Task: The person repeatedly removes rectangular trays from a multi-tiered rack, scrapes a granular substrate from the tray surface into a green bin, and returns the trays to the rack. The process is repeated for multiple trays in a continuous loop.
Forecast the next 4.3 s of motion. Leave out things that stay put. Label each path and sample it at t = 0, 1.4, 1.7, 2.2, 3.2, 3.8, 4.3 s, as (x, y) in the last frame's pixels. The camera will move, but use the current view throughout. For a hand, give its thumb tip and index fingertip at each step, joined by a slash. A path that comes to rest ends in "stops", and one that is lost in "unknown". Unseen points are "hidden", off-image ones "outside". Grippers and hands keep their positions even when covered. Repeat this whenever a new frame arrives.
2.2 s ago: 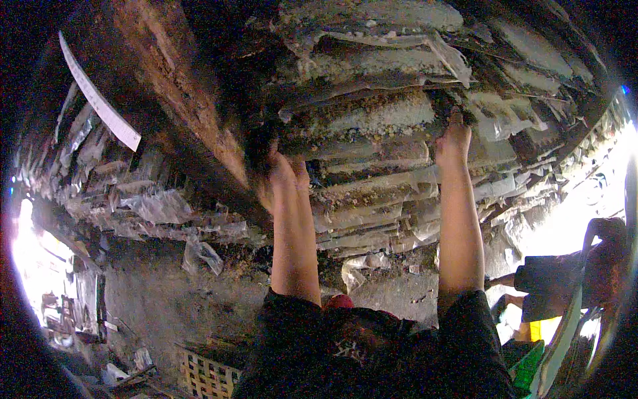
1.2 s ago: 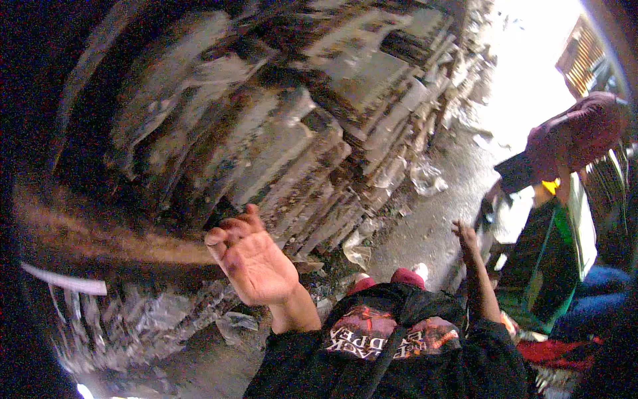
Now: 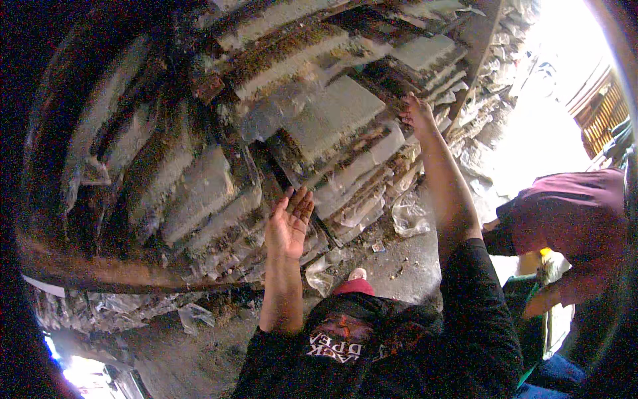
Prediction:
plastic-lined wooden tray with white slab: (329, 120) (360, 151) (376, 168) (400, 198) (432, 244) (431, 251) (428, 248)
left hand: (283, 201)/(292, 193) (321, 237)/(322, 229) (333, 261)/(336, 251) (337, 294)/(336, 283) (334, 284)/(334, 284) (355, 296)/(359, 293) (357, 260)/(368, 269)
right hand: (403, 96)/(401, 98) (429, 126)/(428, 133) (447, 145)/(443, 151) (476, 185)/(470, 189) (483, 293)/(476, 295) (469, 310)/(463, 315) (458, 308)/(453, 315)

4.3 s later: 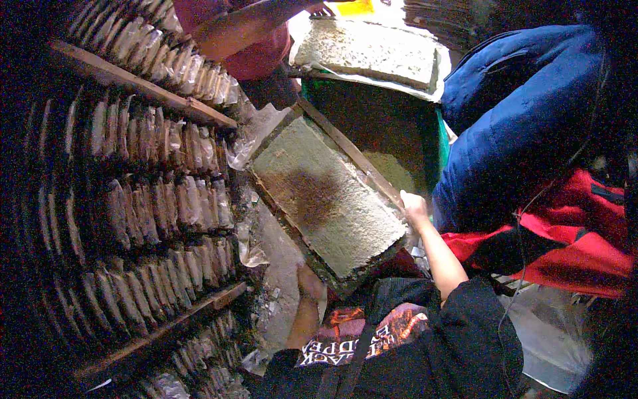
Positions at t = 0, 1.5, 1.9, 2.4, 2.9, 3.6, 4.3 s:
left hand: (301, 261)/(315, 252) (297, 247)/(292, 244) (306, 240)/(305, 237) (313, 235)/(312, 233) (318, 237)/(318, 233) (322, 236)/(321, 233) (317, 234)/(326, 225)
right hand: (401, 194)/(404, 200) (410, 140)/(409, 147) (392, 178)/(390, 175) (363, 183)/(364, 178) (322, 138)/(325, 137) (323, 125)/(325, 125) (362, 186)/(359, 181)

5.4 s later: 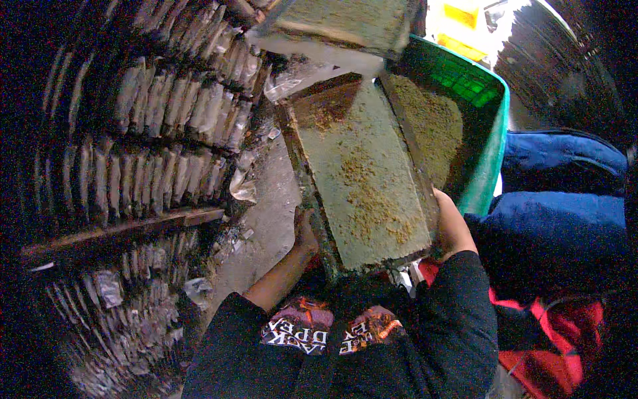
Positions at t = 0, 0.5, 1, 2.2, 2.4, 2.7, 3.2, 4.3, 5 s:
plastic-lined wooden tray with white slab: (361, 175) (354, 171) (366, 168) (373, 170) (374, 170) (374, 169) (374, 169) (377, 169) (369, 174)
left hand: (311, 211)/(310, 204) (303, 205)/(304, 201) (331, 199)/(326, 192) (343, 204)/(341, 199) (344, 207)/(342, 204) (340, 207)/(339, 205) (336, 208)/(336, 202) (324, 208)/(324, 208) (335, 205)/(335, 205)
right hand: (425, 205)/(433, 202) (432, 168)/(433, 171) (413, 139)/(405, 138) (349, 90)/(352, 89) (357, 86)/(357, 87) (383, 86)/(385, 88) (410, 134)/(406, 131) (435, 179)/(436, 180) (407, 230)/(408, 221)

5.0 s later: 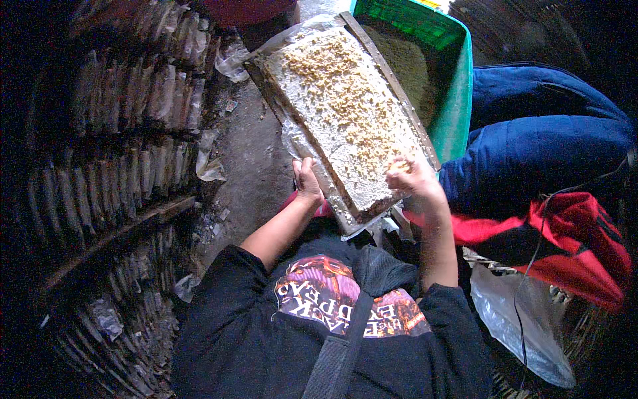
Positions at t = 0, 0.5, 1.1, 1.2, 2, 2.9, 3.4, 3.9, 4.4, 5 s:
plastic-lined wooden tray with white slab: (341, 122) (343, 120) (342, 117) (342, 118) (346, 114) (344, 120) (346, 119) (345, 117) (345, 119) (361, 114)
right hand: (392, 172)/(391, 163) (418, 170)/(418, 162) (387, 103)/(386, 99) (380, 87)/(381, 80) (403, 136)/(406, 135) (389, 142)/(386, 139) (342, 111)/(343, 106) (315, 75)/(314, 78) (388, 134)/(393, 138) (410, 113)/(415, 108)

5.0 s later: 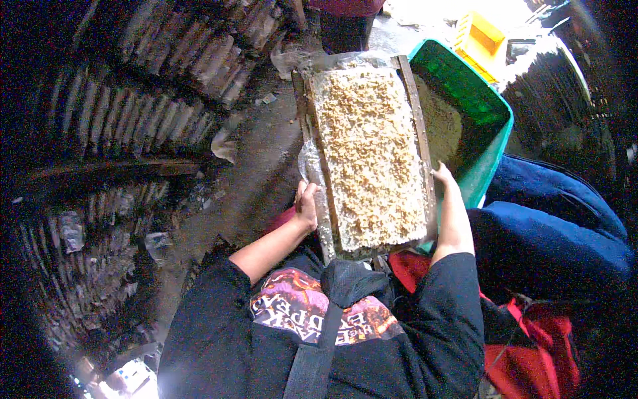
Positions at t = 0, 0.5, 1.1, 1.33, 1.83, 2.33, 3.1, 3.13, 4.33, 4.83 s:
plastic-lined wooden tray with white slab: (369, 157) (353, 159) (352, 159) (351, 158) (351, 158) (355, 159) (351, 158) (352, 158) (351, 156) (344, 155)
right hand: (419, 163)/(425, 159) (401, 186)/(404, 181) (412, 191)/(412, 186) (415, 199)/(414, 193) (396, 175)/(398, 173) (388, 124)/(387, 115) (380, 153)/(392, 135) (374, 157)/(387, 137) (339, 209)/(349, 180) (375, 217)/(391, 191)

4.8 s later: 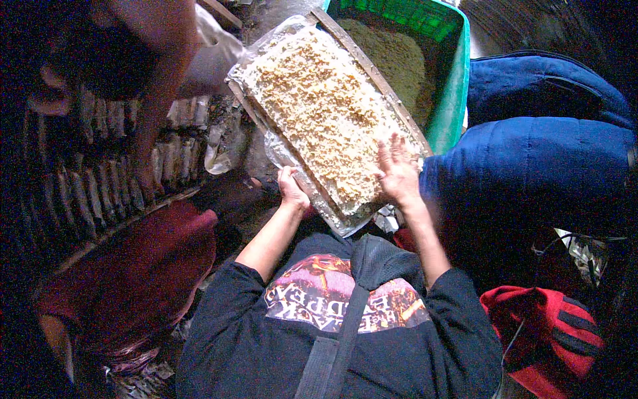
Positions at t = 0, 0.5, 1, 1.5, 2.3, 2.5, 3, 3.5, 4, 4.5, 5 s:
left hand: (295, 169)/(298, 165) (293, 168)/(295, 167) (292, 175)/(292, 173) (291, 179)/(290, 173) (297, 170)/(296, 172) (299, 169)/(299, 170) (305, 166)/(303, 167) (310, 169)/(311, 166) (310, 170)/(310, 167) (307, 165)/(312, 159) (309, 172)/(308, 172)
right hand: (372, 174)/(381, 142) (336, 219)/(332, 185) (439, 101)/(437, 105) (397, 110)/(402, 109) (412, 91)/(410, 89) (383, 120)/(381, 116) (342, 66)/(346, 65) (264, 63)/(266, 61) (288, 68)/(309, 42) (253, 105)/(253, 77) (310, 53)/(312, 29)

